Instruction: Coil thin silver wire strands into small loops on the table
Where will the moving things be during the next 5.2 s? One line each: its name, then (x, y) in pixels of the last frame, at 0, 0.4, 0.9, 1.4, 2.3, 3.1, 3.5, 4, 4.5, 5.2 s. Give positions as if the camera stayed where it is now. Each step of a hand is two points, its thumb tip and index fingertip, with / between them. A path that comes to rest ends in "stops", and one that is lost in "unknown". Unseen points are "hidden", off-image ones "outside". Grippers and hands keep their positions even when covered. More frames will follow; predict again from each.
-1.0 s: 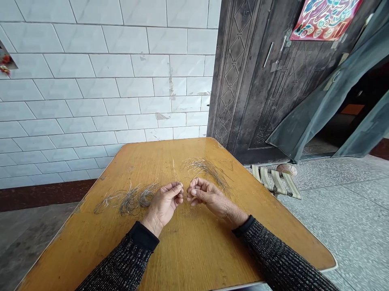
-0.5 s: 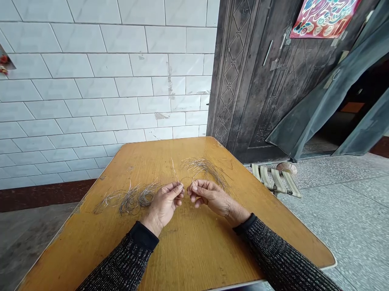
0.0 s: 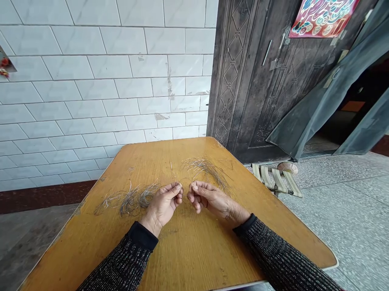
left hand: (184, 188)/(182, 189) (182, 187)/(180, 188) (184, 188)/(182, 189) (187, 191)/(186, 192) (190, 197)/(189, 200) (188, 195)/(189, 198) (187, 193)/(190, 193) (188, 193)/(187, 191) (189, 194)/(187, 194) (189, 194)/(190, 198)
right hand: (194, 187)/(192, 194) (192, 188)/(191, 194) (193, 191)/(193, 195) (192, 185)/(189, 184) (198, 186)/(190, 183) (194, 186)/(200, 190) (194, 185)/(200, 189) (194, 185)/(198, 190) (194, 186)/(197, 190) (193, 193)/(195, 196)

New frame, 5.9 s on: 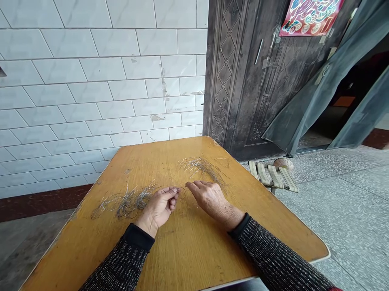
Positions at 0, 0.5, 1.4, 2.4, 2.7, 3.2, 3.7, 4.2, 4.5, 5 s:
right hand: (195, 189)/(190, 189) (188, 188)/(188, 188) (192, 192)/(191, 194) (192, 182)/(192, 187) (185, 186)/(189, 195) (185, 189)/(190, 194) (187, 185)/(190, 188) (192, 180)/(191, 182) (193, 181)/(190, 180) (190, 189)/(185, 189)

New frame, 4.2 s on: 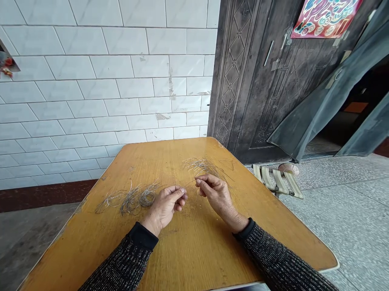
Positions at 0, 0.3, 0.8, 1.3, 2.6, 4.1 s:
left hand: (187, 190)/(185, 195) (184, 188)/(181, 192) (183, 191)/(186, 195) (184, 193)/(187, 198) (181, 188)/(183, 188) (183, 189)/(181, 188)
right hand: (197, 180)/(195, 181) (197, 181)/(195, 180) (194, 189)/(189, 189) (194, 191)/(191, 193) (189, 189)/(192, 197) (194, 183)/(195, 189)

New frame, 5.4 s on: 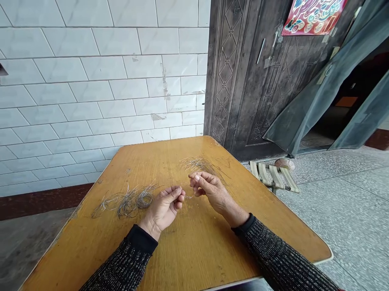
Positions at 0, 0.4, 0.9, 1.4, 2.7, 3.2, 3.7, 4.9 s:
thin silver wire strand: (186, 188) (181, 185) (181, 183) (181, 185) (185, 181) (185, 188) (167, 203) (153, 202)
left hand: (182, 190)/(180, 190) (174, 186)/(174, 186) (174, 187)/(175, 186) (175, 187)/(174, 187) (178, 185)/(179, 184) (182, 189)/(182, 190) (164, 181)/(168, 180) (152, 193)/(162, 193)
right hand: (195, 177)/(191, 180) (185, 194)/(185, 188) (183, 188)/(184, 189) (184, 189)/(183, 196) (189, 185)/(190, 194) (190, 182)/(192, 188) (194, 192)/(194, 197) (198, 182)/(198, 187)

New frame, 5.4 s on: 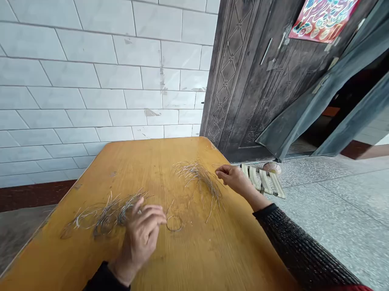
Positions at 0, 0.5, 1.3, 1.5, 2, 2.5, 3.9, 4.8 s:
thin silver wire strand: hidden hidden hidden hidden hidden (212, 178) (186, 201) (181, 196)
left hand: (154, 218)/(165, 226) (157, 220)/(167, 230) (154, 217)/(164, 226) (153, 216)/(162, 225) (154, 216)/(163, 226) (155, 216)/(164, 226) (184, 217)/(189, 212) (169, 201)/(171, 200)
right hand: (217, 174)/(217, 179) (214, 178)/(212, 179) (210, 180)/(206, 178) (219, 172)/(217, 174) (216, 173)/(216, 173) (217, 172)/(216, 174) (185, 197)/(186, 197) (194, 192)/(191, 191)

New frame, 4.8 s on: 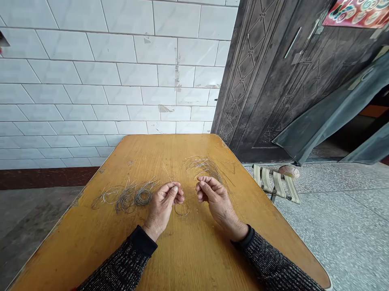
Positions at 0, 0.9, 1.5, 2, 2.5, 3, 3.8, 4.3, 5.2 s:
thin silver wire strand: (190, 184) (190, 185) (187, 188) (187, 193) (189, 194) (190, 197) (188, 195) (188, 195) (189, 198)
left hand: (178, 187)/(180, 187) (182, 192)/(186, 182) (184, 193)/(185, 188) (185, 195)/(190, 192) (186, 199)/(190, 201) (191, 205)/(191, 207) (187, 201)/(188, 198) (189, 204)/(189, 201) (189, 206)/(189, 205)
right hand: (201, 182)/(198, 181) (196, 187)/(196, 181) (197, 193)/(191, 191) (195, 195)/(188, 194) (196, 194)/(194, 197) (192, 192)/(196, 192) (191, 192)/(192, 193) (191, 192)/(191, 194) (194, 191)/(197, 200)

